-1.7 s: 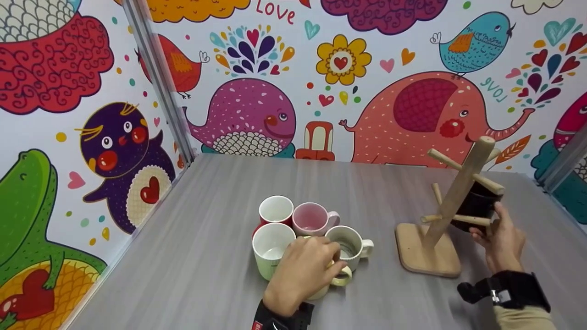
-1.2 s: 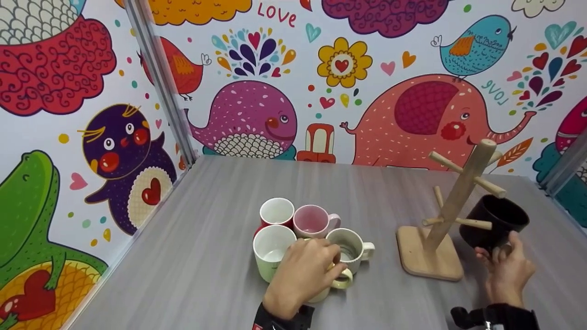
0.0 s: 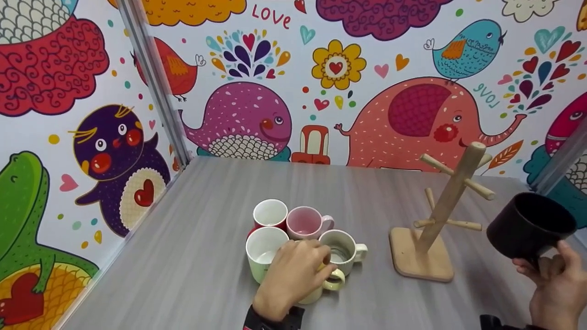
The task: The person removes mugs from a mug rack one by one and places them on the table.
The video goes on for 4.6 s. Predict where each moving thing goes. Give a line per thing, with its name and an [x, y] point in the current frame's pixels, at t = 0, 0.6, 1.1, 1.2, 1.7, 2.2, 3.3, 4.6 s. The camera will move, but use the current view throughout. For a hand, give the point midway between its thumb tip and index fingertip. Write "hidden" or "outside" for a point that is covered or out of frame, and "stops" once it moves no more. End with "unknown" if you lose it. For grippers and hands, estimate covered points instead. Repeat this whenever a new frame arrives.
black mug: [530, 226] [537, 226] [527, 229] [527, 229] [510, 232] [496, 233] [474, 238] [429, 244]
right hand: [556, 260] [572, 263] [577, 262] [577, 262] [559, 261] [545, 260] [525, 260] [480, 262]

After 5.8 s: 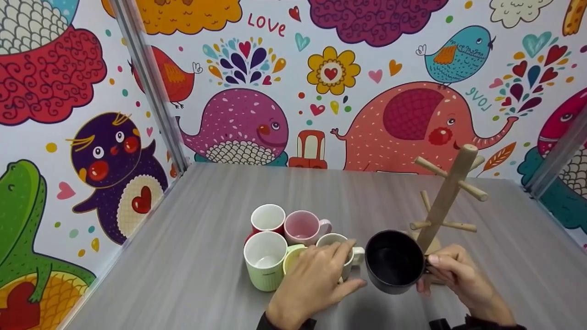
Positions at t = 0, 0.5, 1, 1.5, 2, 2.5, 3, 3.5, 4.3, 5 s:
black mug: [394, 261] [386, 267] [378, 272] [374, 281] [374, 288] [372, 290] [371, 292] [369, 292] stops
left hand: [359, 266] [370, 269] [372, 274] [381, 283] [379, 296] [379, 297] [377, 299] [373, 299] [370, 299] [374, 294]
right hand: [442, 272] [434, 275] [424, 277] [419, 284] [417, 271] [418, 259] [428, 256] stops

